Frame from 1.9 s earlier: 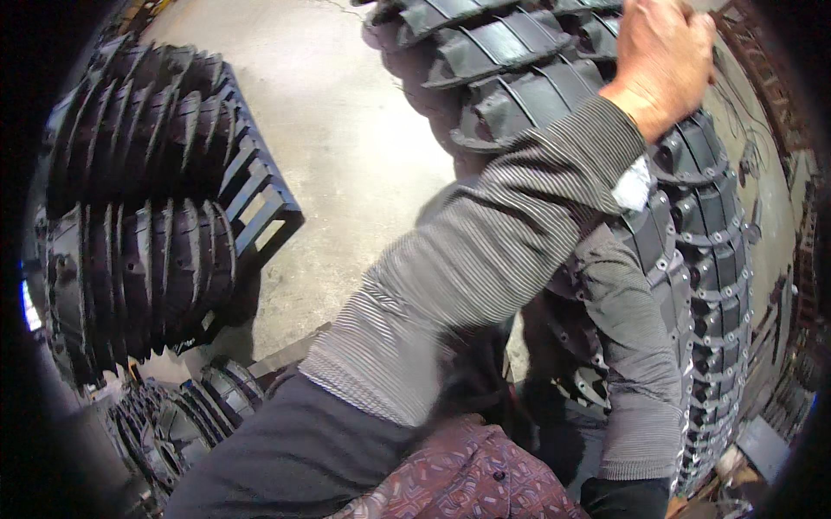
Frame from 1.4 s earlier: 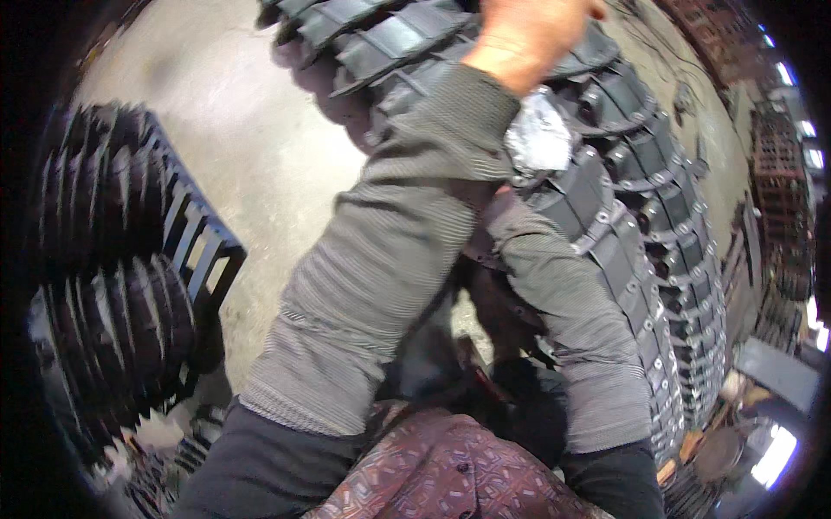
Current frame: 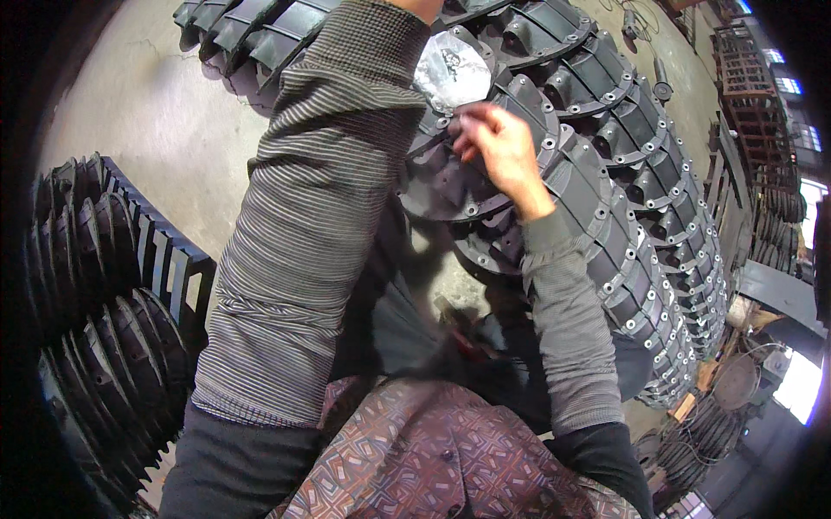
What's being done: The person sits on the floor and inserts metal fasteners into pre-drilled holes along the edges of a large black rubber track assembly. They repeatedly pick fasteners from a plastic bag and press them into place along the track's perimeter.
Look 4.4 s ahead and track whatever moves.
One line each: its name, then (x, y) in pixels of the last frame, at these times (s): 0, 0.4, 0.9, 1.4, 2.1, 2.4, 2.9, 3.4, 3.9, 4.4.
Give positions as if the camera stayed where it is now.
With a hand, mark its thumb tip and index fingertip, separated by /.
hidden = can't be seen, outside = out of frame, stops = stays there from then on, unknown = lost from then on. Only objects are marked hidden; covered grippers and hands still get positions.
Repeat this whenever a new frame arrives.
small metal fastener: (456, 125) (448, 172) hidden hidden hidden hidden (454, 181) (456, 178) (460, 177) hidden
right hand: (467, 121)/(459, 115) (457, 176)/(456, 171) (453, 185)/(450, 180) (458, 184)/(459, 183) (443, 179)/(450, 176) (449, 188)/(450, 182) (456, 183)/(454, 173) (457, 178)/(459, 169) (461, 180)/(462, 170) (457, 183)/(454, 173)

